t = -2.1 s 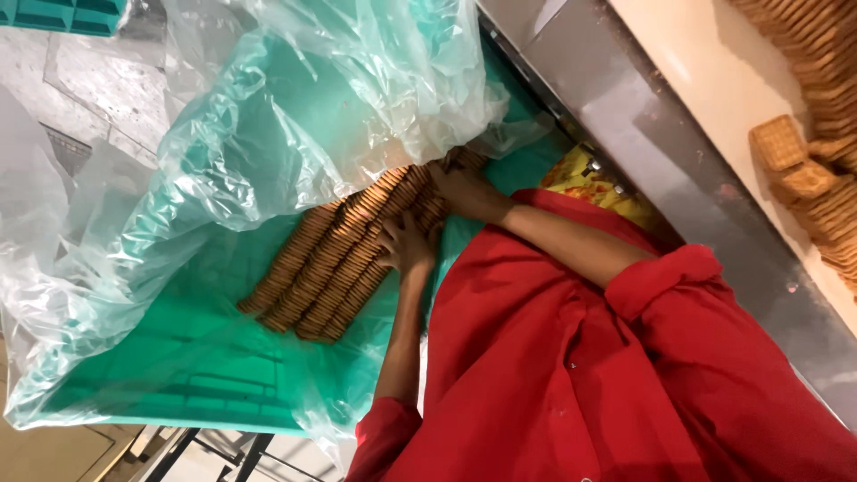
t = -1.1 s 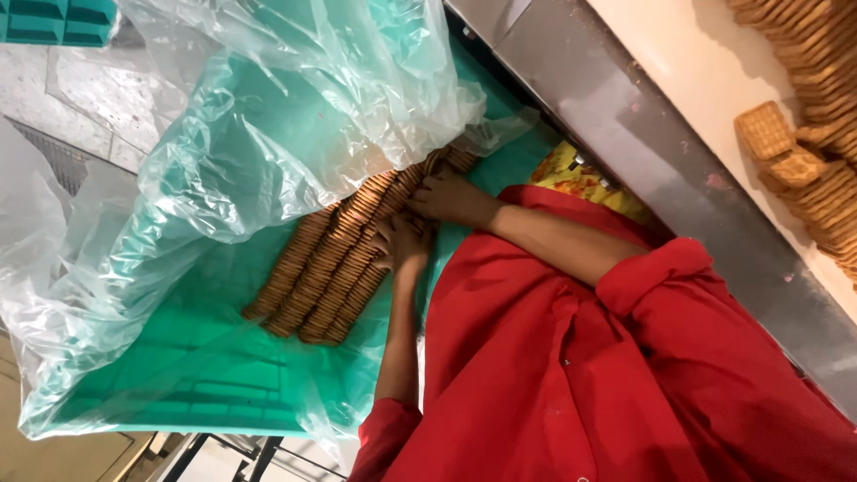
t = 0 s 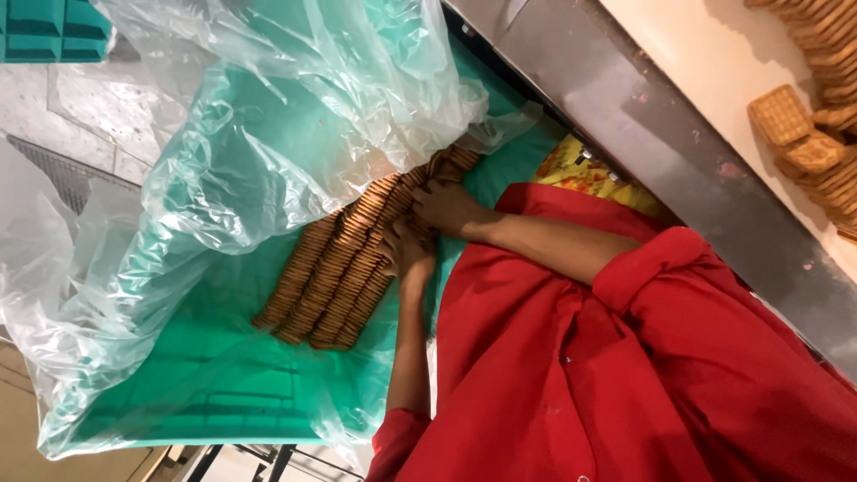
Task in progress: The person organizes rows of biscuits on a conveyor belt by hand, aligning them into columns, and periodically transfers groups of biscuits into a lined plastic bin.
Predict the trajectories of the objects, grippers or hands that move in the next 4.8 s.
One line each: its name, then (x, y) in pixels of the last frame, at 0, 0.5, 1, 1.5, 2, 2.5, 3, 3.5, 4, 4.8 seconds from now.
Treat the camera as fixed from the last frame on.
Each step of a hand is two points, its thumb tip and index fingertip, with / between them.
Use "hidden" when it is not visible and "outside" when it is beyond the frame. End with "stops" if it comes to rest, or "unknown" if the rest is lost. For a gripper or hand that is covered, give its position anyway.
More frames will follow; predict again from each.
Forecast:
long row of biscuits: (388, 262) (392, 268) (412, 278) (423, 263) (413, 273) (406, 263) (394, 265) (430, 272) (417, 276) (457, 279)
left hand: (432, 238)/(403, 220) (430, 238)/(402, 219) (427, 234)/(394, 214) (447, 203)/(426, 179) (443, 200)/(431, 181) (449, 183)/(439, 160) (439, 153)/(432, 139) (447, 151)/(433, 142) (442, 156)/(438, 151) (427, 173)/(422, 160)
right hand: (432, 217)/(426, 210) (449, 211)/(420, 206) (457, 181)/(442, 172) (456, 176)/(446, 166) (449, 177)/(443, 169) (469, 152)/(455, 146) (484, 179)/(462, 152) (470, 148)/(468, 133) (479, 158)/(474, 145) (479, 155)/(469, 143)

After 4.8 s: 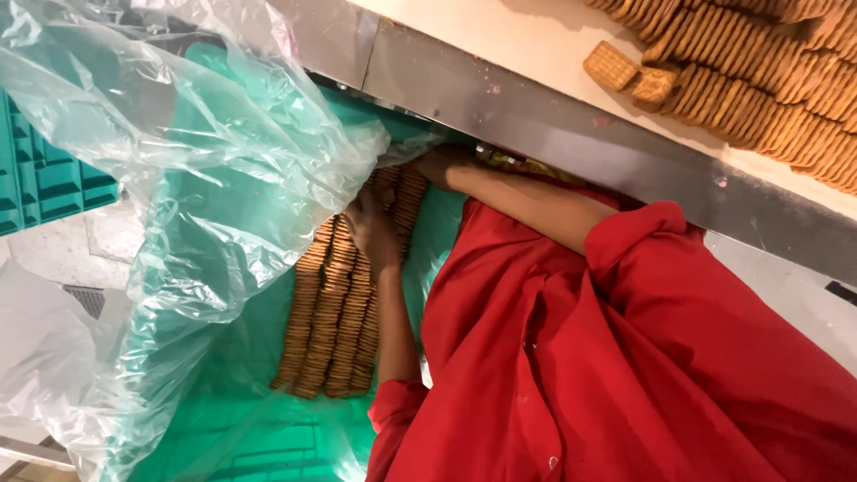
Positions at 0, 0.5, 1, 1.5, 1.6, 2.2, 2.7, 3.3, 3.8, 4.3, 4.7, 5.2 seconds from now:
long row of biscuits: (376, 284) (394, 271) (400, 267) (394, 273) (396, 269) (385, 282) (430, 301) stops
small stack of biscuits: (611, 66) (611, 66) (611, 66) (611, 66) (611, 66) (611, 66) (611, 66) (611, 66) (611, 66) (542, 106) (539, 118) (590, 137)
left hand: (378, 200)/(369, 191) (361, 206)/(353, 189) (386, 205)/(380, 192) (355, 272)/(343, 260) (373, 281)/(360, 270) (383, 306)/(360, 287) (372, 302)/(356, 291) (509, 181)/(508, 154) (540, 135)/(545, 115) (534, 140)/(528, 113) (524, 132)/(525, 82) (575, 148)/(600, 107)
right hand: (418, 167)/(408, 159) (414, 165)/(409, 154) (412, 172)/(402, 159) (414, 208)/(413, 204) (406, 201)/(395, 186) (396, 170)/(394, 161) (410, 192)/(396, 187) (539, 201)/(560, 185) (645, 150)/(661, 142) (615, 193)/(611, 192) (606, 195)/(608, 193) (610, 192)/(611, 187)

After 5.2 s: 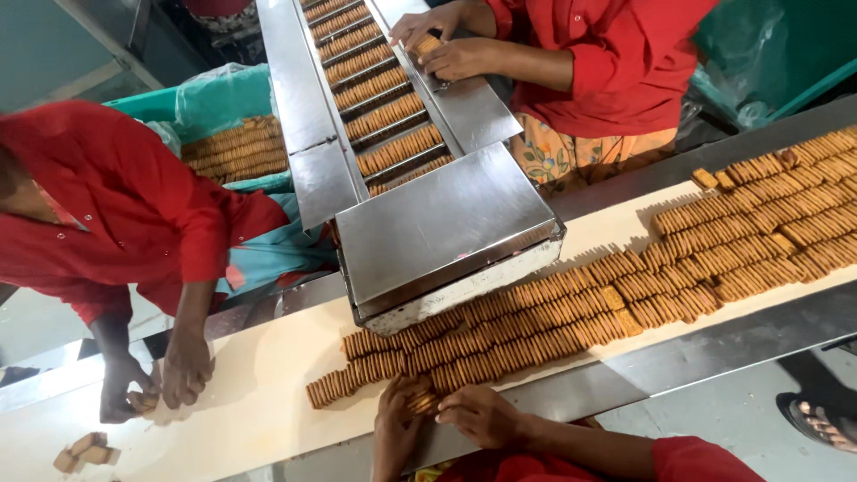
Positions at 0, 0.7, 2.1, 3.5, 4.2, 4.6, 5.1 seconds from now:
stacked row of biscuits: (474, 370) (474, 370) (457, 379) (387, 158) hidden hidden hidden
stacked row of biscuits: (358, 376) (358, 376) (358, 376) (358, 376) (358, 376) (351, 374) (360, 345)
left hand: (426, 410)/(419, 383) (426, 406)/(410, 391) (434, 408)/(418, 379) (375, 183)/(357, 160) (331, 394)/(296, 352) (338, 399)/(327, 368) (307, 378)/(287, 351)
right hand: (454, 423)/(444, 420) (453, 423)/(444, 418) (507, 378)/(490, 350) (416, 152)/(418, 133) (401, 374)/(389, 335) (394, 381)/(372, 345) (371, 372)/(359, 334)

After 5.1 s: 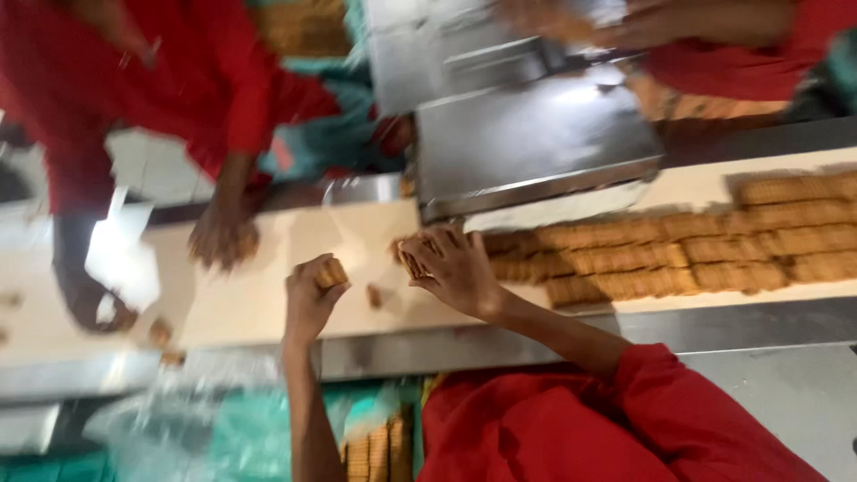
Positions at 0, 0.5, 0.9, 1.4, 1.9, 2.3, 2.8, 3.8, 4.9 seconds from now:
stacked row of biscuits: (408, 261) (471, 59) (478, 32) hidden hidden hidden hidden hidden hidden
stacked row of biscuits: (595, 287) (595, 287) (595, 287) (595, 287) (595, 287) (601, 261) (573, 287) (500, 61) hidden
left hand: (348, 284)/(330, 255) (472, 87)/(457, 45) (462, 77)/(438, 36) (362, 278)/(349, 267) (445, 292)/(437, 279) (554, 287)/(553, 256) (563, 307)/(560, 269) (488, 76)/(483, 56) (512, 268)/(497, 230)
right hand: (414, 289)/(409, 250) (473, 83)/(471, 40) (528, 39)/(534, 13) (547, 151)/(549, 125) (649, 257)/(668, 198) (651, 276)/(651, 226) (568, 312)/(568, 269) (496, 79)/(494, 52) (584, 273)/(577, 255)

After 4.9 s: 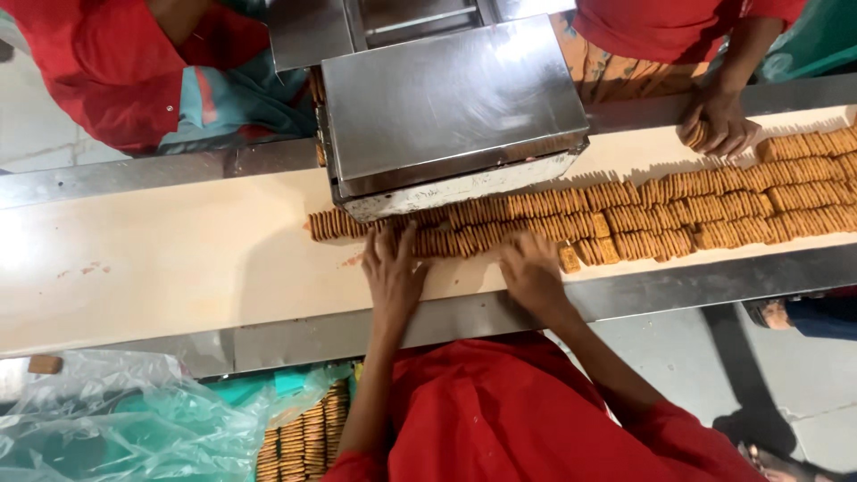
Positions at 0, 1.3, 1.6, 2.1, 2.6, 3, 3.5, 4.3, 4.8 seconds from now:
stacked row of biscuits: (458, 242) (444, 121) (426, 12) outside hidden hidden hidden hidden hidden
stacked row of biscuits: hidden (568, 230) (568, 230) (568, 230) (568, 230) (548, 215) (496, 244) (456, 184) (411, 23)
left hand: (427, 263)/(409, 224) (417, 147)/(405, 93) (414, 29)/outside (437, 75)/(412, 32) (431, 264)/(421, 242) (491, 243)/(490, 216) (465, 269)/(451, 237) (457, 203)/(434, 157) (406, 62)/(391, 10)
right hand: (500, 266)/(493, 248) (446, 154)/(435, 104) (430, 29)/outside (490, 1)/outside (557, 167)/(560, 135) (555, 236)/(562, 206) (506, 254)/(511, 228) (505, 192)/(502, 147) (413, 60)/(415, 13)

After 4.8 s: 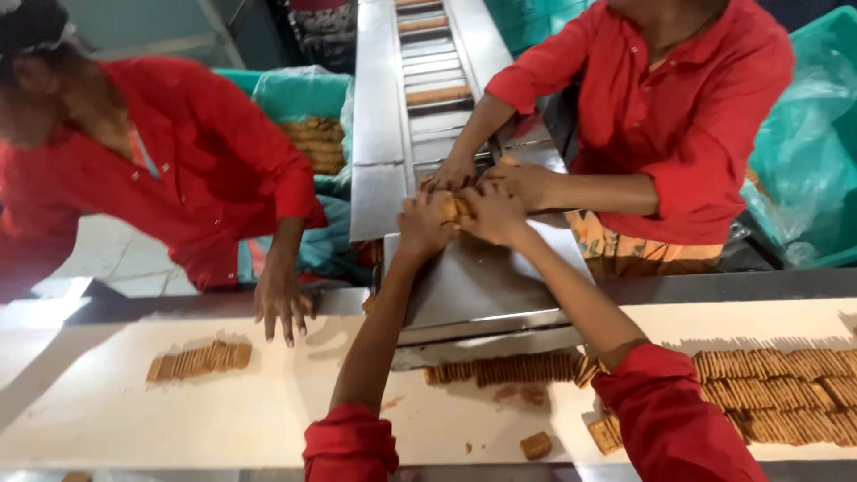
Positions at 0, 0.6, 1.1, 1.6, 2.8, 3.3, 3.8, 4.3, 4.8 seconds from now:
stacked row of biscuits: (453, 208) (417, 164) (413, 159) (417, 161) (435, 172) (444, 182) (446, 184) (444, 181) (439, 172)
left hand: (454, 226)/(445, 192) (411, 175)/(397, 152) (415, 173)/(400, 143) (419, 178)/(410, 146) (435, 184)/(434, 155) (444, 186)/(439, 157) (444, 188)/(436, 161) (440, 182)/(434, 156) (427, 189)/(415, 159)
right hand: (460, 225)/(463, 193) (418, 178)/(423, 143) (423, 171)/(413, 146) (424, 171)/(417, 140) (445, 181)/(444, 157) (448, 183)/(445, 157) (447, 187)/(443, 161) (448, 181)/(443, 156) (434, 203)/(417, 170)

